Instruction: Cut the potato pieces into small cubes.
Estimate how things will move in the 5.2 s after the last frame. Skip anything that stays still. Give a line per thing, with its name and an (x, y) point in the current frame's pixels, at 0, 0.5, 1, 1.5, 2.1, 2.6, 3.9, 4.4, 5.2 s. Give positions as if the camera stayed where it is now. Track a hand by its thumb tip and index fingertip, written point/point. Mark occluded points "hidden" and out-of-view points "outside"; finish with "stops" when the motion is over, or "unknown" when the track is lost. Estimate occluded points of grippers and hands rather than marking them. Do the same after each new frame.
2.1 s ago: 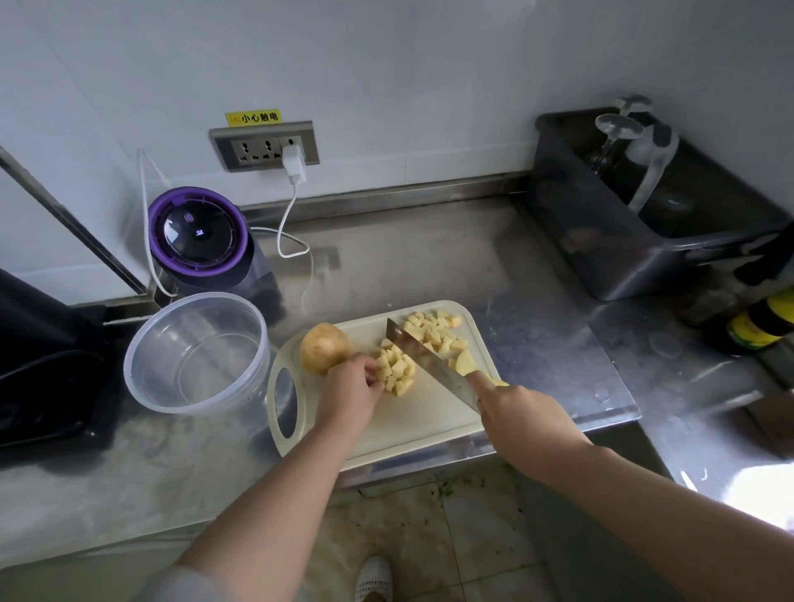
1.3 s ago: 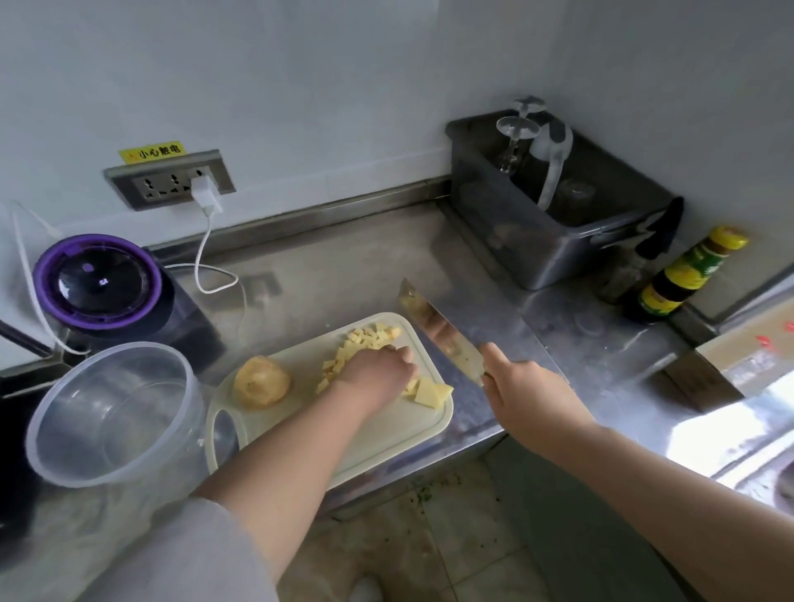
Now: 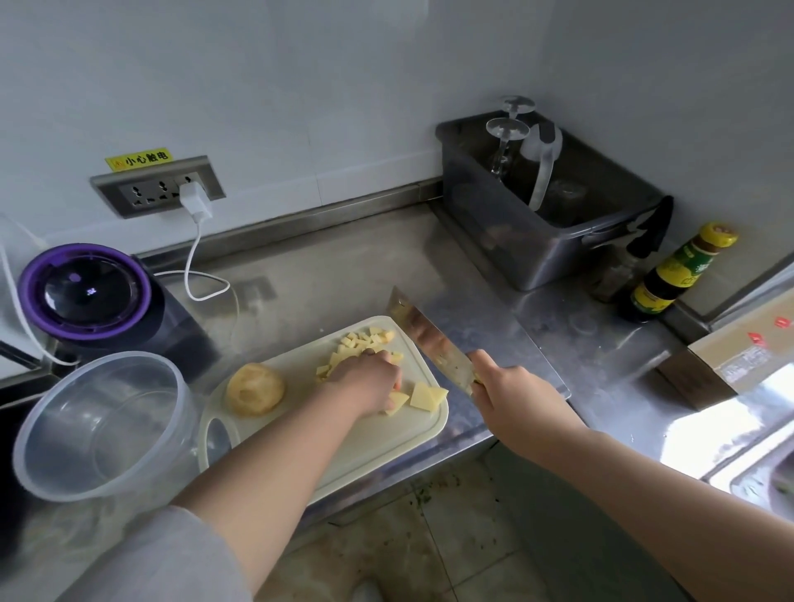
steel kitchen knife: (447, 356) (364, 415) (329, 446) (343, 441) (342, 438) (329, 443) (330, 447) (325, 452) (335, 438)
small stack of potato slices: (396, 398) (288, 456) (289, 461) (299, 444) (302, 438) (301, 442) stops
left hand: (394, 391)/(399, 376) (289, 481)/(290, 454) (293, 465)/(286, 448) (299, 450)/(295, 436) (299, 438)/(295, 431) (295, 432)/(295, 429) (291, 437)/(294, 437) (289, 441)/(291, 439) (260, 431)/(270, 415)
right hand: (474, 376)/(470, 363) (410, 434)/(393, 405) (376, 474)/(352, 446) (395, 463)/(364, 437) (394, 461)/(365, 438) (384, 473)/(348, 439) (383, 475)/(348, 442) (375, 484)/(345, 448) (404, 463)/(359, 432)

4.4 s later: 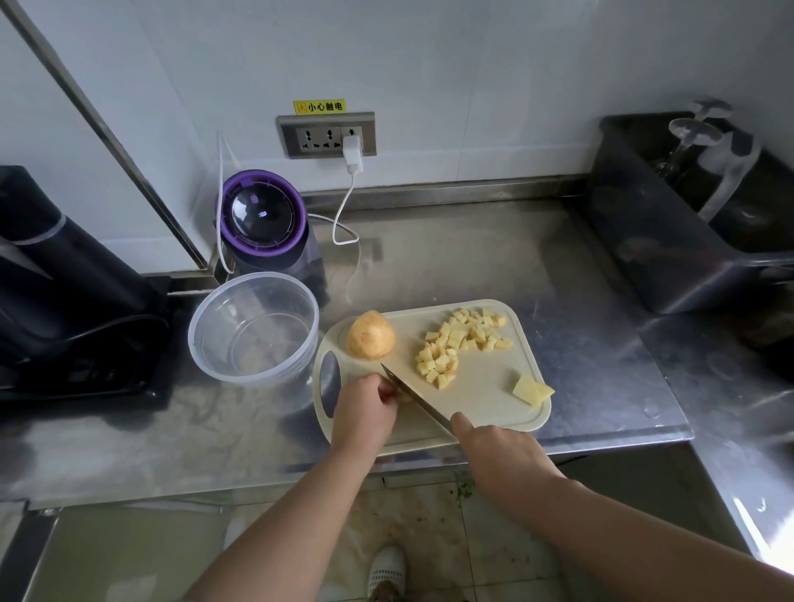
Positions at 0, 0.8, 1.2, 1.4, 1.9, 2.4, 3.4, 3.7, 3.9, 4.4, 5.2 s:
steel kitchen knife: (429, 410) (443, 399) (478, 429) (483, 433) (520, 420) (500, 397) (451, 404) (445, 408) stops
small stack of potato slices: (401, 396) (401, 394) (435, 405) (444, 408) (443, 407) (418, 394) (410, 393) (407, 394) (404, 395) (401, 397) (396, 395)
left hand: (393, 390)/(394, 389) (373, 372)/(383, 361) (442, 414)/(450, 394) (450, 410)/(460, 391) (451, 412)/(454, 386) (422, 390)/(413, 372) (419, 397)/(398, 375) (416, 394)/(395, 381) (415, 394)/(394, 382) (414, 397)/(391, 380) (409, 392)/(394, 381)
right hand: (472, 453)/(448, 412) (506, 443)/(467, 401) (554, 453)/(504, 421) (578, 484)/(528, 445) (642, 463)/(575, 429) (560, 427)/(527, 400) (506, 442)/(477, 415) (498, 453)/(469, 416) (488, 452)/(463, 409) (490, 451)/(464, 418) (482, 455)/(461, 416)

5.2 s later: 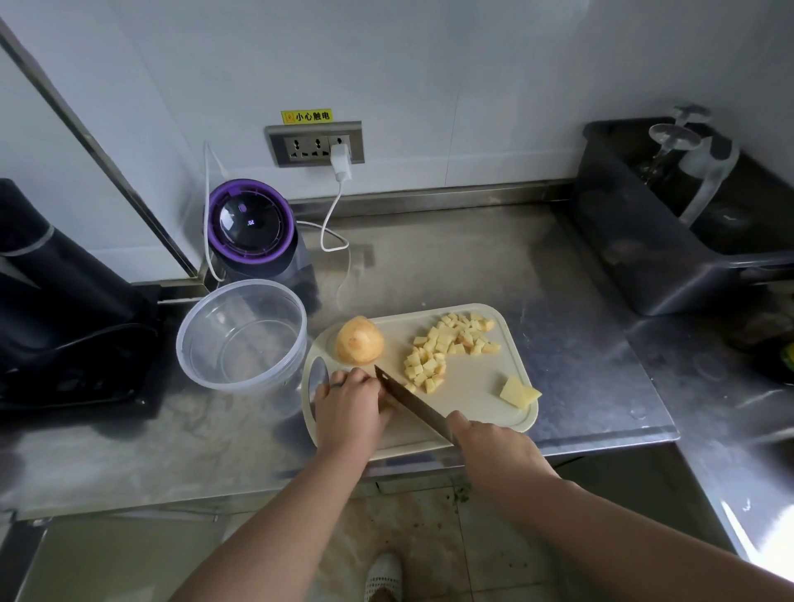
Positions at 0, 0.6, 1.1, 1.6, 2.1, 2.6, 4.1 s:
steel kitchen knife: (426, 412) (447, 429) (458, 395) (444, 412) (436, 420) (438, 414) (580, 334)
small stack of potato slices: (385, 400) (368, 399) (375, 398) (399, 405) (399, 407) (398, 407) hidden
left hand: (396, 397)/(382, 387) (353, 379)/(363, 372) (377, 397)/(377, 390) (401, 414)/(398, 397) (405, 408)/(398, 398) (406, 412)/(398, 399) (509, 389)/(535, 372)
right hand: (469, 459)/(447, 420) (492, 450)/(468, 430) (492, 413)/(478, 399) (495, 441)/(471, 422) (490, 459)/(462, 433) (494, 455)/(467, 429) (630, 361)/(600, 340)

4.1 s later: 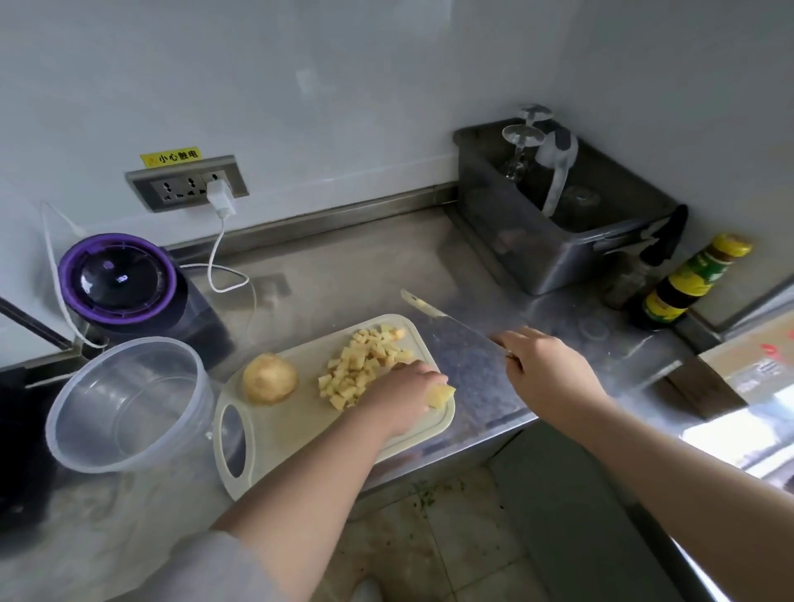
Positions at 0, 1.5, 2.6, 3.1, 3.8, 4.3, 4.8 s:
steel kitchen knife: (469, 328) (357, 380) (358, 430) (351, 437) (334, 442) stops
angular stack of potato slices: (439, 395) (295, 453) (314, 439) (315, 441) stops
left hand: (423, 393)/(445, 370) (313, 468)/(307, 432) (315, 445)/(307, 422) (314, 449)/(313, 436) (314, 442)/(314, 434) (314, 443)/(312, 439) (310, 459)/(312, 453)
right hand: (512, 344)/(487, 329) (395, 380)/(369, 370) (405, 437)/(386, 436) (404, 463)/(376, 444) (400, 459)/(359, 434) (390, 469)/(359, 441) (390, 467)/(356, 443)

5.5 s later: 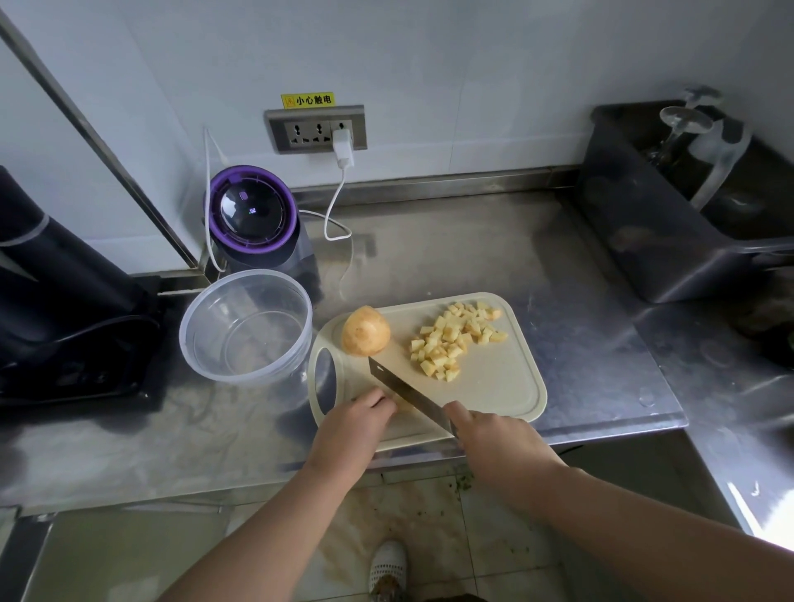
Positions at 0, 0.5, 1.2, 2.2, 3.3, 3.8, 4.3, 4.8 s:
steel kitchen knife: (422, 402) (416, 409) (439, 393) (468, 382) (500, 419) (508, 408) (499, 412) (482, 403)
angular stack of potato slices: (402, 405) (405, 398) (404, 398) (409, 399) (452, 396) (452, 388) (411, 396) (409, 396)
left hand: (382, 442)/(391, 423) (380, 443)/(390, 422) (402, 405)/(391, 380) (401, 410)/(383, 412) (459, 393)/(448, 381) (462, 389)/(449, 385) (407, 396)/(415, 358) (417, 396)/(410, 378)
right hand: (476, 446)/(445, 410) (470, 449)/(440, 414) (481, 424)/(464, 402) (501, 408)/(493, 392) (563, 465)/(524, 427) (568, 450)/(535, 427) (569, 437)/(534, 419) (535, 430)/(511, 414)

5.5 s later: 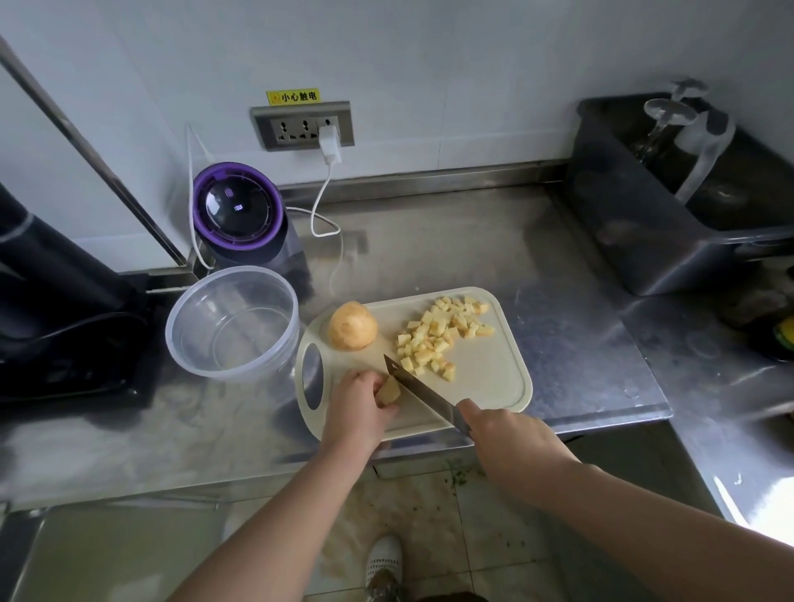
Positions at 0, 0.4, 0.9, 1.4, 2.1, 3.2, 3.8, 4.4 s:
steel kitchen knife: (435, 402) (421, 402) (412, 406) (412, 407) (415, 406) (457, 368) (457, 369) (452, 382)
peeled potato half: (347, 328) (347, 328) (347, 328) (347, 328) (347, 328) (354, 325) (352, 339) (393, 384)
left hand: (397, 399)/(388, 379) (395, 395)/(385, 390) (389, 394)/(383, 389) (386, 399)/(373, 387) (389, 397)/(375, 391) (369, 322)/(345, 296) (360, 332)/(341, 307) (373, 370)/(367, 371)
right hand: (494, 437)/(464, 419) (484, 442)/(452, 419) (467, 452)/(441, 419) (474, 445)/(444, 425) (474, 440)/(446, 417) (506, 373)/(479, 355) (502, 377)/(479, 359) (485, 399)/(480, 391)

